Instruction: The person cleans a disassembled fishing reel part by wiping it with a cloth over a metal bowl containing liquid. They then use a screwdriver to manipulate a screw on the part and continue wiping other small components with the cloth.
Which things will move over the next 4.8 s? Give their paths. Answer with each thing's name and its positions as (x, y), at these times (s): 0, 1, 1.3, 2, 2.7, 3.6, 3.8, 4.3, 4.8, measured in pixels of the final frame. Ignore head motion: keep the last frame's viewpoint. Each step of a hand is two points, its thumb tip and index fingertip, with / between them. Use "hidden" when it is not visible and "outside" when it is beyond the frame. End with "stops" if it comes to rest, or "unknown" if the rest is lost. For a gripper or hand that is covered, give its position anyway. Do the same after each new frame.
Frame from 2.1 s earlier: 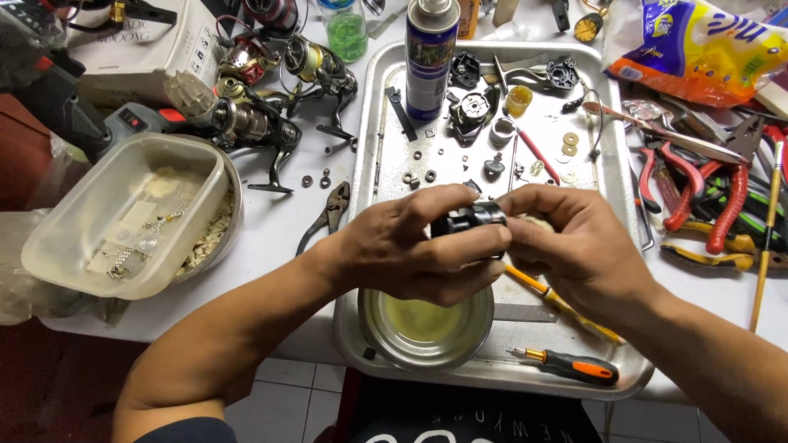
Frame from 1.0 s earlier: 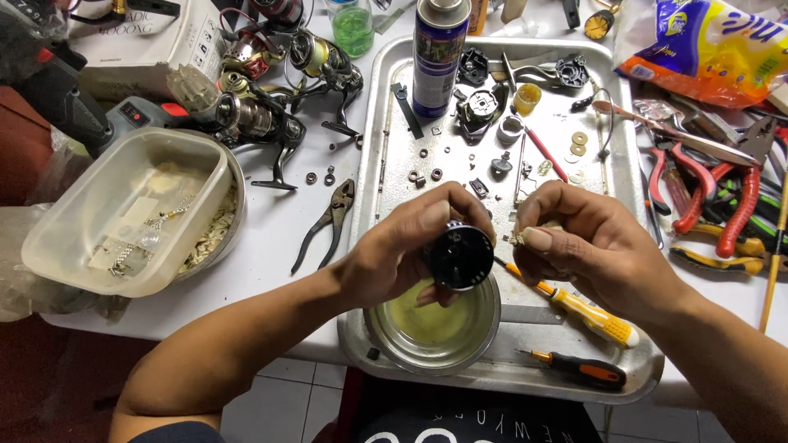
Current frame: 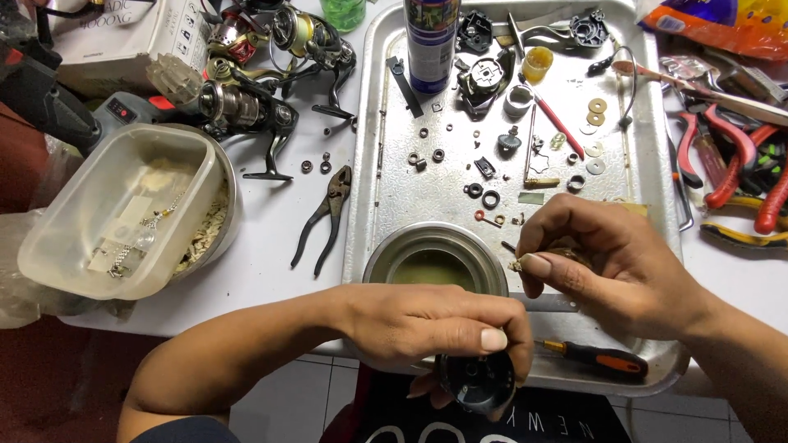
black fishing reel spool: (478, 379) (478, 248) (480, 234) (488, 241) (466, 215) (454, 235) (446, 230) (436, 178) (422, 163)
small stained beige cloth: (550, 257) (574, 198) (576, 197) (593, 175) (518, 205) (536, 200) (547, 159) (625, 110) (682, 92)
left hand: (507, 344)/(518, 378) (468, 291)/(513, 229) (474, 273)/(507, 211) (479, 281)/(502, 216) (480, 223)/(478, 164) (497, 254)/(421, 219) (485, 251)/(421, 214) (447, 198)/(441, 130) (450, 192)/(418, 126)
right hand: (533, 265)/(527, 260) (561, 213)/(555, 206) (555, 219)/(552, 216) (565, 196)/(563, 194) (539, 219)/(528, 216) (549, 217)/(549, 209) (568, 177)/(569, 170) (622, 128)/(629, 110) (676, 104)/(686, 89)

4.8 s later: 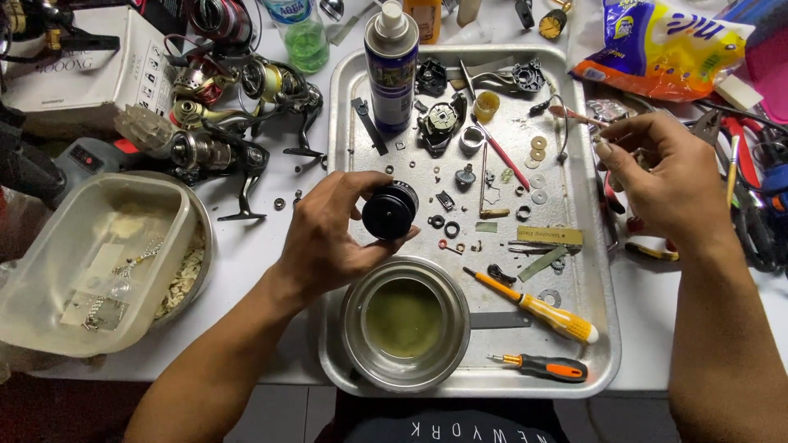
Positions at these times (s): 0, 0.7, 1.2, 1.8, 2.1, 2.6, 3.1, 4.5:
black fishing reel spool: (389, 212) (322, 172) (319, 173) (408, 240) (422, 269) (426, 286) (438, 307) (448, 324)
small stained beige cloth: (601, 145) (493, 199) (384, 232) stops
left hand: (416, 236)/(384, 180) (359, 191)/(315, 147) (357, 196)/(310, 145) (423, 286)/(399, 221) (439, 313)/(413, 247) (450, 306)/(423, 260) (458, 340)/(425, 278) (448, 392)/(435, 308)
right hand: (599, 150)/(606, 138) (503, 210)/(488, 176) (382, 249)/(359, 208) (458, 259)/(446, 228) (481, 262)/(462, 238) (468, 320)/(453, 292) (482, 333)/(473, 268) (452, 358)/(467, 313)

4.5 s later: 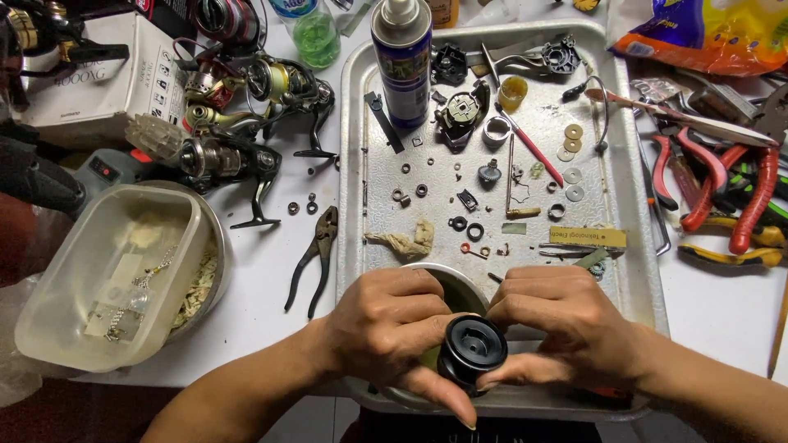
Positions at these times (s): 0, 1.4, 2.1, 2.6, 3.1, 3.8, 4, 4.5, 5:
black fishing reel spool: (472, 348) (443, 348) (422, 361) (415, 367) (413, 369) (412, 373) (412, 366) (433, 350) (439, 355)
black and orange screwdriver: (589, 393) (565, 338) (516, 349) (511, 339) (510, 350) (516, 333) (533, 326) (555, 333) (551, 357)
left hand: (472, 428)/(458, 329) (428, 387)/(425, 342) (405, 379)/(409, 349) (393, 387)/(403, 355) (390, 390)/(405, 357) (390, 396)/(399, 358) (387, 390)/(407, 353) (415, 360)/(454, 326) (424, 384)/(460, 330)
right hand: (477, 386)/(494, 333) (540, 356)/(552, 334) (494, 365)/(501, 341) (489, 368)/(489, 337) (481, 372)/(496, 355) (493, 366)/(491, 345) (504, 359)/(505, 341) (535, 361)/(516, 341) (525, 389)/(507, 355)

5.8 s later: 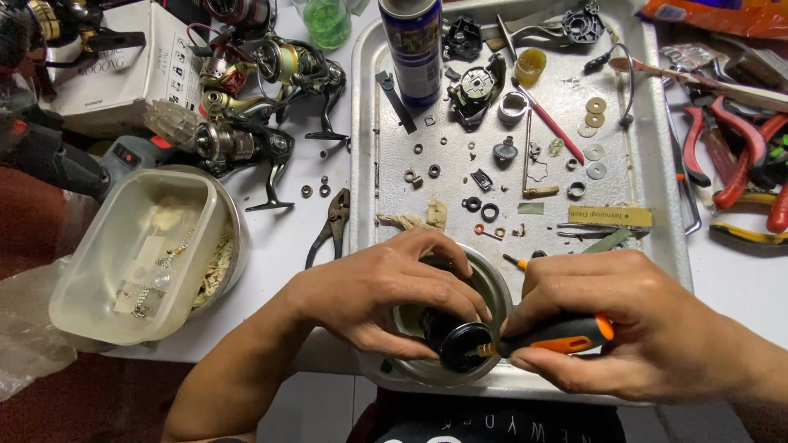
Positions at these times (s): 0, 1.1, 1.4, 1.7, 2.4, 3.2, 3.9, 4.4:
black fishing reel spool: (459, 342) (454, 341) (452, 335) (450, 333) (446, 331) (336, 205) (381, 201) (402, 226)
black and orange screwdriver: (547, 340) (538, 340) (566, 331) (555, 340) (545, 335) (599, 287) (565, 207) (572, 234)
left hand: (438, 355)/(478, 321) (432, 345)/(477, 322) (432, 361)/(474, 309) (431, 366)/(465, 304) (431, 366)/(460, 308) (337, 239)/(317, 173) (372, 216)/(391, 170) (377, 216)/(413, 196)
right hand: (513, 361)/(508, 342) (505, 356)/(505, 344) (533, 342)/(527, 321) (517, 349)/(516, 326) (510, 347)/(506, 324) (569, 291)/(559, 272) (563, 218)/(546, 190) (555, 241)/(545, 218)

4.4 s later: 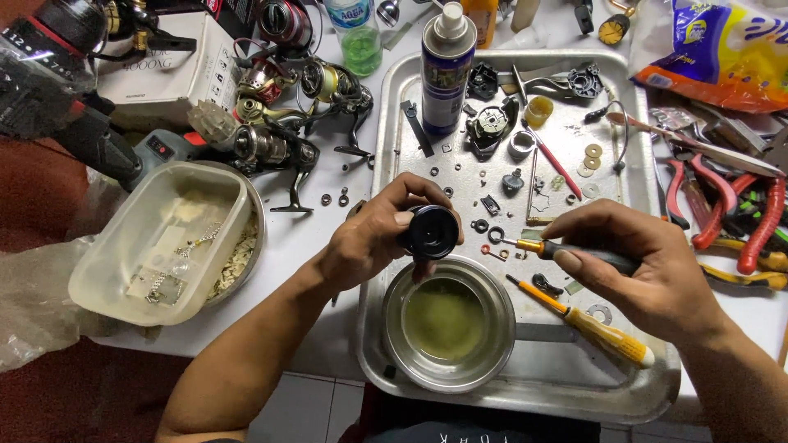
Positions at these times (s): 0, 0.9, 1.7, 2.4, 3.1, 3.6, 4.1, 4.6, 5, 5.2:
black fishing reel spool: (430, 231) (455, 251) (457, 250) (459, 246) (457, 249) (448, 225) (447, 219) (462, 226) stops
black and orange screwdriver: (575, 255) (561, 267) (567, 268) (558, 247) (547, 254) (563, 199) (548, 217) (548, 217) (548, 221) (560, 223)
left hand: (411, 219)/(440, 207) (441, 250)/(464, 228) (452, 282)/(469, 227) (457, 282)/(457, 197) (451, 280)/(458, 190) (448, 252)/(441, 193) (439, 246)/(442, 187) (453, 264)/(451, 180) stops
right hand: (561, 259)/(551, 240) (544, 279)/(533, 255) (558, 272)/(546, 250) (564, 242)/(548, 211) (555, 238)/(537, 220) (573, 239)/(550, 183) (549, 244)/(569, 199) (560, 229)/(560, 201) (556, 235)/(579, 192) (560, 236)/(582, 197)

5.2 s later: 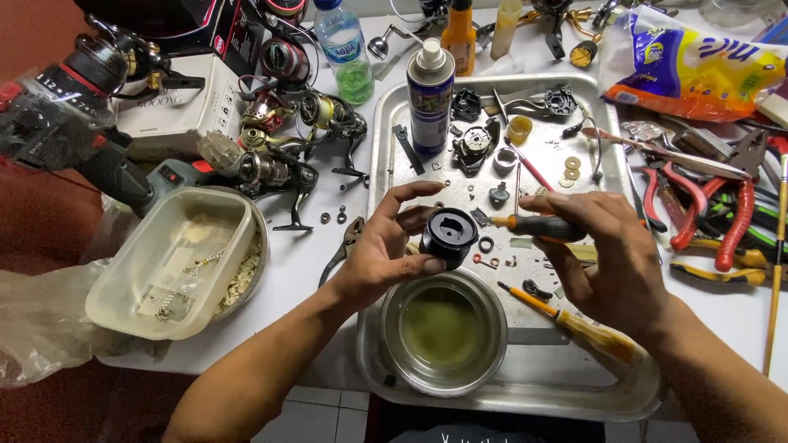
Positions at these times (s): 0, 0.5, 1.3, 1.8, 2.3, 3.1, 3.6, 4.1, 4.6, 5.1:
black fishing reel spool: (449, 236) (450, 237) (446, 241) (448, 244) (447, 243) (388, 187) (399, 175) (400, 173) (404, 173) (408, 177)
black and orange screwdriver: (537, 226) (547, 218) (541, 231) (537, 230) (540, 229) (548, 336) (538, 348) (529, 349) (546, 344) (546, 344)
left hand: (439, 267)/(436, 189) (437, 267)/(436, 189) (447, 274)/(458, 215) (451, 272)/(461, 226) (451, 272)/(461, 224) (384, 196)/(382, 157) (418, 196)/(400, 153) (416, 187)/(400, 150) (419, 190)/(401, 151) (424, 197)/(407, 148)
right hand: (540, 238)/(553, 201) (551, 239)/(569, 198) (573, 239)/(546, 206) (558, 230)/(541, 202) (555, 232)/(541, 207) (558, 344)/(538, 349) (546, 354)/(553, 345) (543, 360)/(537, 346) (534, 330)/(522, 304) (647, 161)/(646, 166)

